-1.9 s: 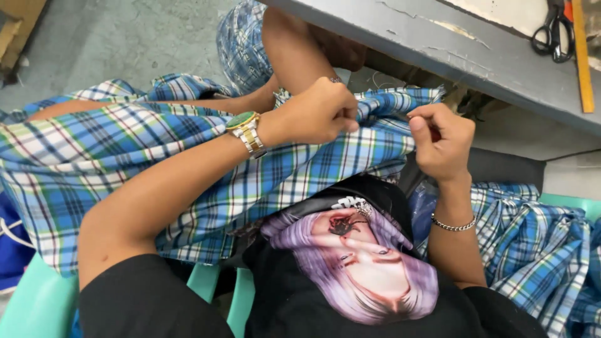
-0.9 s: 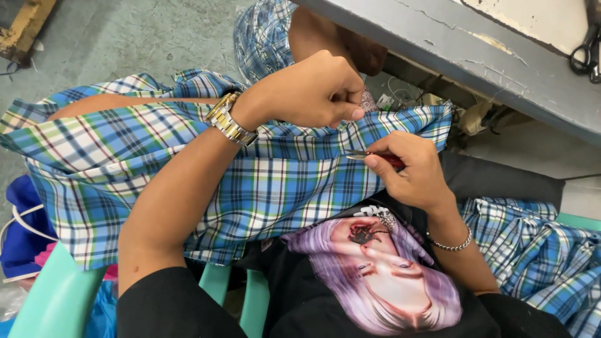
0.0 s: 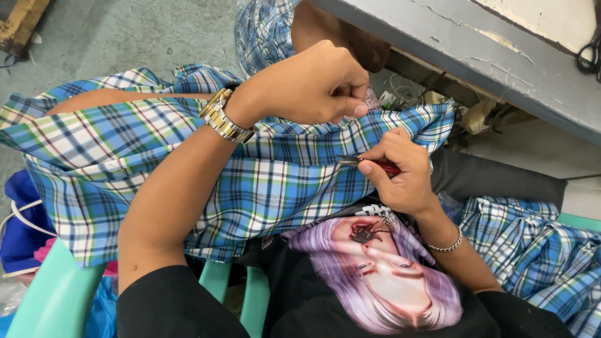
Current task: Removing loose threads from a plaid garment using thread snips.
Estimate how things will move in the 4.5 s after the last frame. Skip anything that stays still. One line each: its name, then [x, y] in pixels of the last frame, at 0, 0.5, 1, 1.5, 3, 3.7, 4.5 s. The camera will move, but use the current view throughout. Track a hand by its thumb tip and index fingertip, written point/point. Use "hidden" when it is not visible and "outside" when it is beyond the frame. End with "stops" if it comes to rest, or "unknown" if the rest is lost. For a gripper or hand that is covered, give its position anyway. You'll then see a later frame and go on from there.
left hand: [368, 112]/[344, 114] [369, 110]/[344, 113] [369, 111]/[343, 113] [371, 114]/[346, 114] [380, 112]/[347, 113] [332, 78]/[319, 81] [318, 172]/[307, 161]
right hand: [361, 164]/[364, 166] [360, 163]/[366, 167] [357, 161]/[366, 169] [354, 160]/[362, 168] [352, 160]/[360, 169] [365, 150]/[366, 158] [362, 150]/[363, 150]

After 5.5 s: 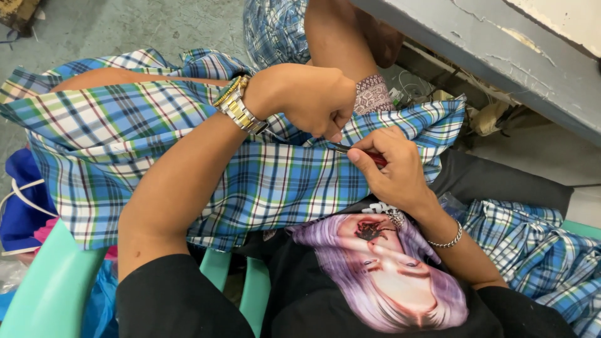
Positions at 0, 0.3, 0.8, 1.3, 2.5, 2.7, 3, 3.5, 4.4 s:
blue plaid garment: [252, 171] [251, 171] [252, 171] [253, 170] [240, 143] [254, 134] [249, 124] [293, 99] [267, 141]
red-handled thread snips: [364, 154] [373, 154] [365, 155] [367, 156] [515, 125] [543, 146] [478, 144] [564, 118] [409, 38]
left hand: [329, 132]/[311, 129] [333, 132]/[310, 119] [339, 134]/[314, 128] [339, 128]/[318, 116] [356, 157]/[351, 133] [391, 150]/[391, 139] [355, 138]/[354, 121] [357, 148]/[329, 154] [293, 96]/[302, 105]
right hand: [350, 151]/[358, 159] [358, 149]/[368, 161] [348, 150]/[360, 165] [343, 151]/[354, 163] [502, 111]/[508, 105] [538, 139]/[536, 130] [470, 130]/[472, 133] [561, 112]/[556, 102] [391, 48]/[399, 34]

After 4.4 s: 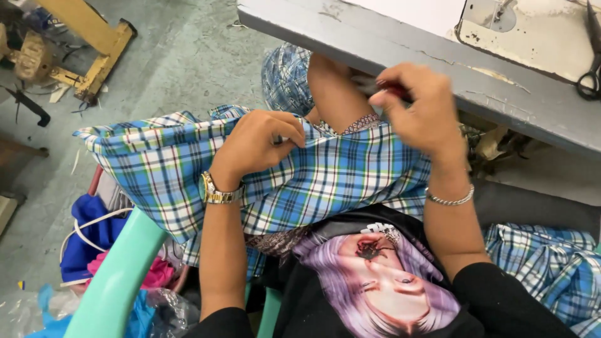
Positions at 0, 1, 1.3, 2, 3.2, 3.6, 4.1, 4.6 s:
red-handled thread snips: [387, 88] [369, 126] [363, 131] [403, 127] [357, 129] stops
left hand: [297, 140]/[304, 147] [294, 116]/[289, 130] [305, 140]/[293, 155] [328, 123]/[329, 106] [343, 108]/[338, 113] [343, 110]/[339, 118] [345, 112]/[338, 119] [332, 94]/[325, 99]
right hand: [373, 97]/[379, 85] [372, 126]/[361, 132] [342, 137]/[357, 134] [374, 116]/[394, 126] [344, 129]/[354, 140] stops

